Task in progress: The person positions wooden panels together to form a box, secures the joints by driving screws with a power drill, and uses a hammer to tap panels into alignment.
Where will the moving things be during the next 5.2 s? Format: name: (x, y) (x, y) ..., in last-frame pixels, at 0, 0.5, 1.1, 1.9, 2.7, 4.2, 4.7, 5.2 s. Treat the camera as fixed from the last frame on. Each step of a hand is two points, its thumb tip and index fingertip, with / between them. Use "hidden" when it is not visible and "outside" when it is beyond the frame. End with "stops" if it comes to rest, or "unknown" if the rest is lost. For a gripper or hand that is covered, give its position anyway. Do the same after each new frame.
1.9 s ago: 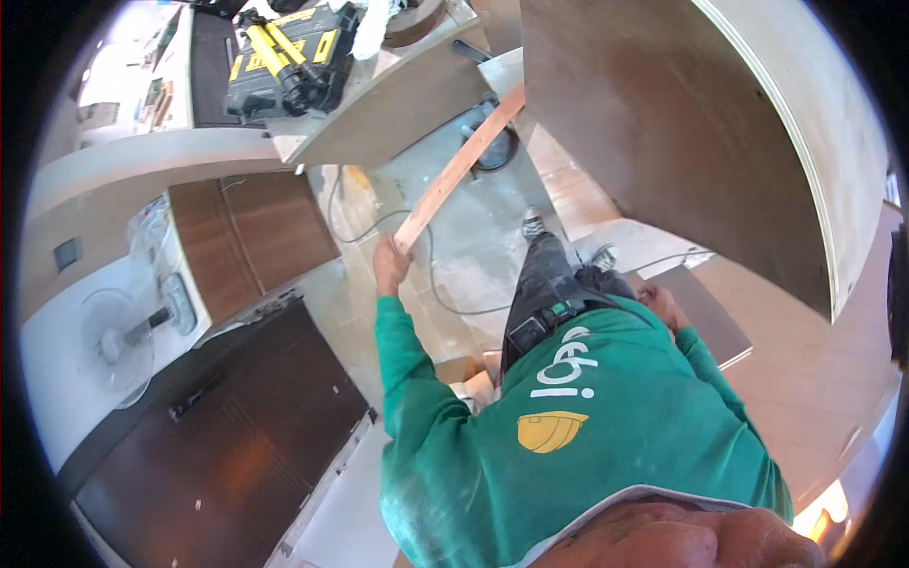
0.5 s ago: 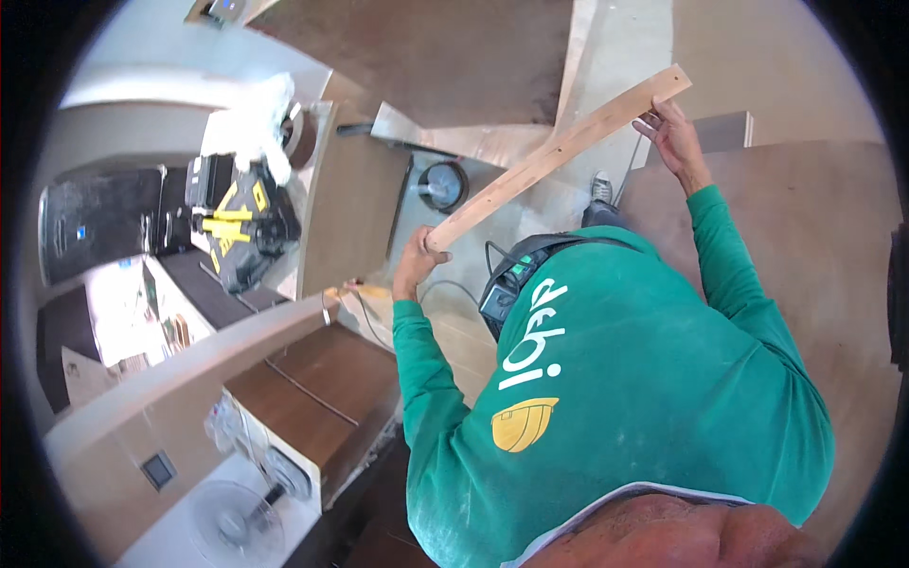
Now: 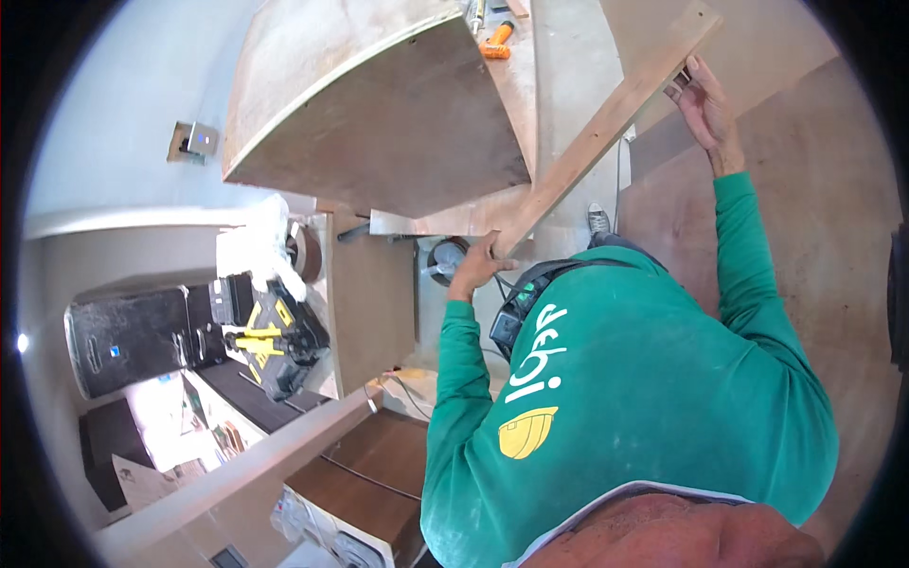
plywood strip with drilled holes: (604, 128) (614, 113) (595, 75) (514, 21) (483, 76) (492, 75) (490, 87) (492, 102)
left hand: (515, 268)/(499, 236) (537, 254)/(540, 227) (570, 223)/(558, 196) outside (476, 2)/outside (444, 54)/(402, 35) (430, 58)/(370, 45) (439, 54)/(375, 40)
right hand: (697, 59)/(674, 45) (659, 36)/(653, 31) outside outside/(457, 14) (456, 54)/(461, 87) (462, 81)/(447, 95) (469, 87)/(446, 89) (471, 99)/(451, 83)

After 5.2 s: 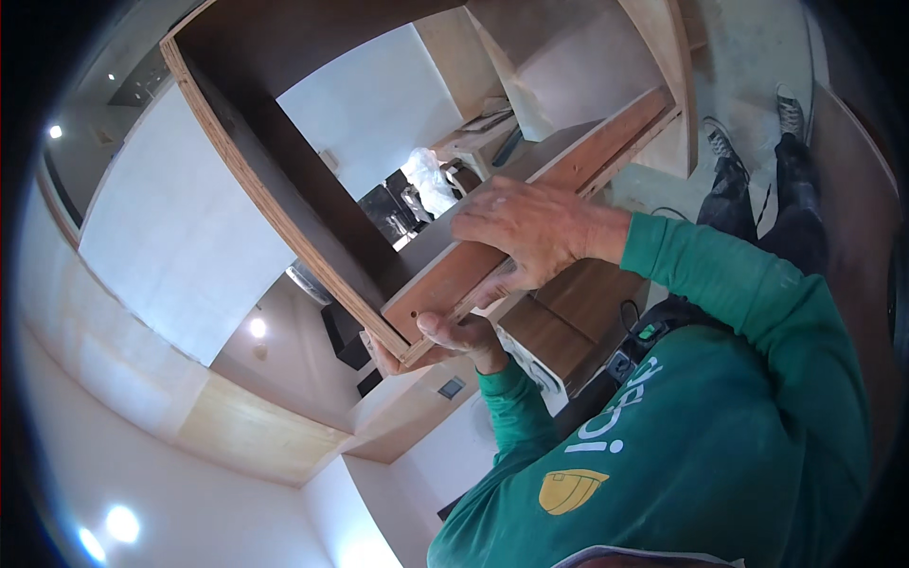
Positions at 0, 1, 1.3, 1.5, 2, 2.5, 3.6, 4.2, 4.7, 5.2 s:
plywood strip with drilled holes: (540, 199) (570, 178) (572, 179) (563, 181) (565, 179) (562, 184) (539, 181) (531, 92) (419, 65) outside
left hand: (424, 314)/(375, 328) (419, 305)/(368, 321) (416, 308)/(367, 324) (419, 307)/(370, 322) (427, 309)/(370, 325) (422, 306)/(375, 322) (560, 208)/(519, 173) (561, 216)/(488, 198) (310, 45)/(345, 45) (233, 30)/(265, 45)
right hand: (487, 302)/(469, 236) (484, 295)/(470, 232) (485, 297)/(470, 229) (484, 300)/(464, 228) (484, 296)/(457, 217) (485, 299)/(465, 225) (587, 214)/(538, 145) (572, 125)/(564, 110) (533, 21)/(539, 13) unknown

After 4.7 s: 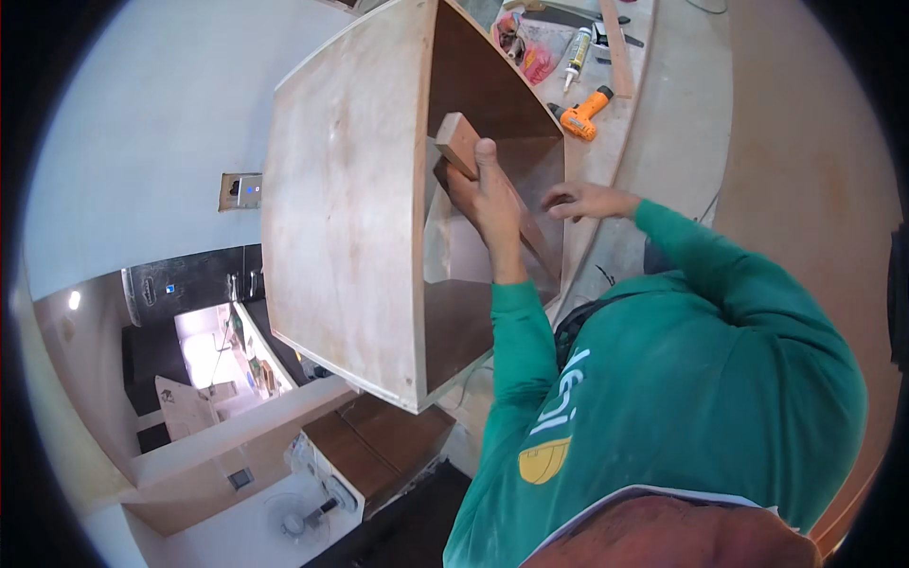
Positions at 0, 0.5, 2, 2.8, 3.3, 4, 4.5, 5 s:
plywood strip with drilled holes: (511, 206) (515, 89) (518, 66) (488, 104) (472, 116) (507, 74) (471, 181) (439, 208)
left hand: (487, 139)/(464, 145) (449, 55)/(410, 75) (472, 1)/(414, 25) (456, 20)/(381, 57) (463, 14)/(391, 45) (474, 39)/(412, 63) (561, 173)/(539, 173) (560, 163)/(540, 170)
right hand: (548, 215)/(541, 207) (718, 159)/(712, 166) (671, 196)/(673, 198) (559, 158)/(562, 120) (552, 154)/(548, 131) (729, 169)/(729, 148) (715, 128)/(719, 122) (722, 185)/(724, 182)

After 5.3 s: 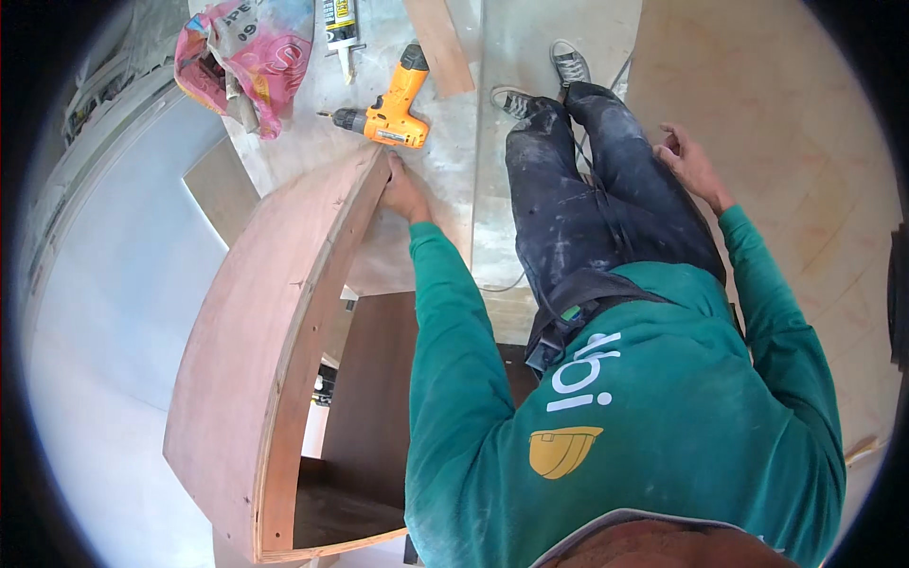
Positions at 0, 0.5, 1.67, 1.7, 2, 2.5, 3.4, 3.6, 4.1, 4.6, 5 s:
plywood strip with drilled holes: (313, 319) (345, 271) (306, 475) (307, 477) (286, 453) (290, 459) (297, 452) (298, 456) (283, 435) (273, 417) (268, 418)
left hand: (393, 153)/(379, 162) (408, 197)/(364, 205) (279, 518)/(255, 475) (277, 519)/(253, 475) (278, 525)/(251, 477) (290, 523)/(276, 479) (302, 527)/(288, 485) (319, 529)/(292, 480) (236, 421)/(281, 443) (235, 406)/(278, 426) (229, 415)/(271, 420)
right hand: (658, 148)/(662, 127) (640, 119)/(637, 86) (274, 428)/(237, 423) (274, 430)/(237, 427) (280, 413)/(239, 405) (293, 417)/(239, 417) (311, 408)/(260, 436) (306, 402)/(247, 412) (382, 183)/(305, 181) (393, 189)/(327, 175) (422, 181)/(357, 166)

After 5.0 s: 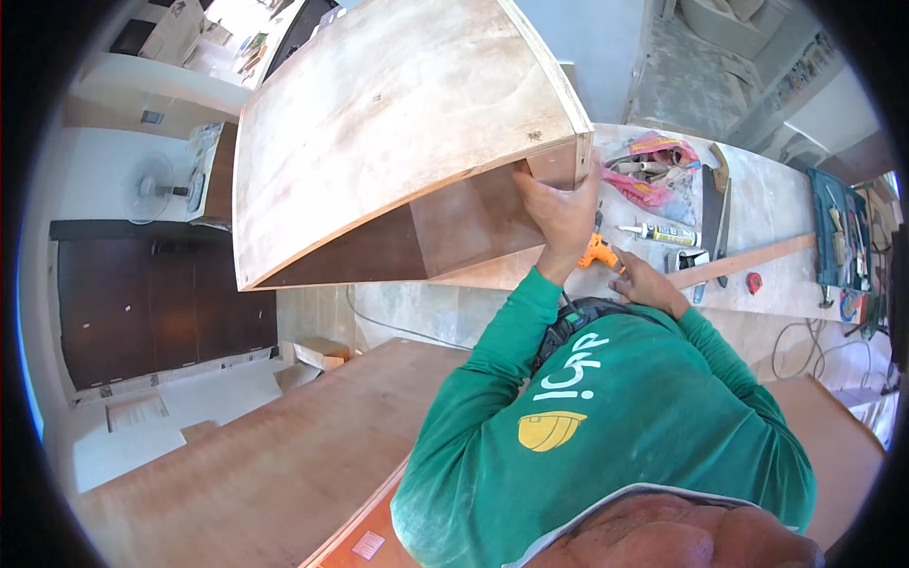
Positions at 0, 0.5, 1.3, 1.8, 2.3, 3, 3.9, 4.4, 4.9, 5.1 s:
plywood strip with drilled holes: (557, 168) (539, 168) (566, 205) (532, 168) (551, 153) (557, 142) (562, 198) stops
left hand: (599, 159)/(523, 148) (574, 160)/(496, 160) (571, 162)/(496, 151) (578, 158)/(509, 155) (586, 151)/(523, 148) (594, 144)/(529, 136) (595, 127)/(542, 108) (588, 126)/(544, 113) (599, 127)/(555, 118) (606, 133)/(562, 115)
right hand: (614, 285)/(614, 248) (635, 274)/(633, 239) (687, 284)/(683, 276) (684, 270)/(688, 272) (682, 271)/(690, 265) (691, 267)/(696, 262) (698, 294)/(701, 289) (693, 283)/(696, 278) (688, 280)/(693, 276) (692, 292)/(695, 289)

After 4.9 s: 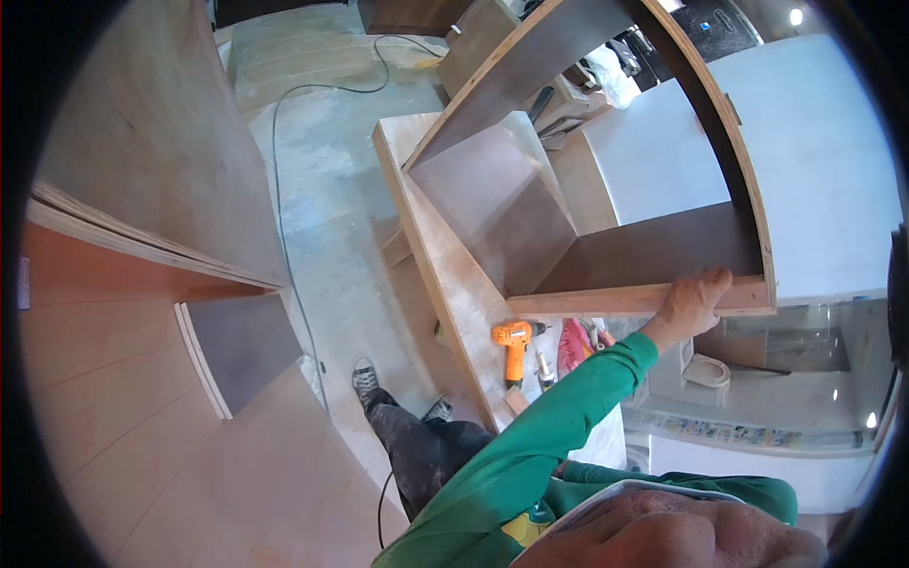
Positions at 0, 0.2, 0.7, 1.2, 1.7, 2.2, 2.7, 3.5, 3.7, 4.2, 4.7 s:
plywood strip with drilled holes: (632, 300) (631, 302) (696, 284) (658, 304) (648, 312) (648, 309) (649, 309) (686, 294) (688, 291) hidden hidden
orange cordless drill: (513, 341) (513, 341) (513, 341) (513, 341) (513, 341) (513, 341) (513, 341) (513, 341) (509, 333) (564, 365) (614, 504)
long plywood strip: (517, 402) (517, 402) (517, 402) (517, 402) (517, 402) (517, 402) (517, 402) (517, 402) (517, 402) (517, 402) (559, 460)
left hand: (715, 311)/(723, 281) (705, 315)/(712, 283) (700, 302)/(696, 265) (690, 288)/(694, 244) (691, 283)/(704, 230) (686, 276)/(707, 230) (688, 281)/(700, 229) (692, 294)/(705, 238) (689, 299)/(699, 238) (620, 294)/(621, 263) (518, 423)/(511, 412)
right hand: (552, 440)/(552, 441) (544, 449)/(542, 450) (505, 455)/(501, 456) (483, 473)/(479, 471) (502, 473)/(495, 473) (510, 471)/(502, 474) (525, 468)/(515, 471) (487, 353)/(500, 341) (486, 350)/(500, 342) (527, 380)/(532, 374) (580, 510)/(590, 503)

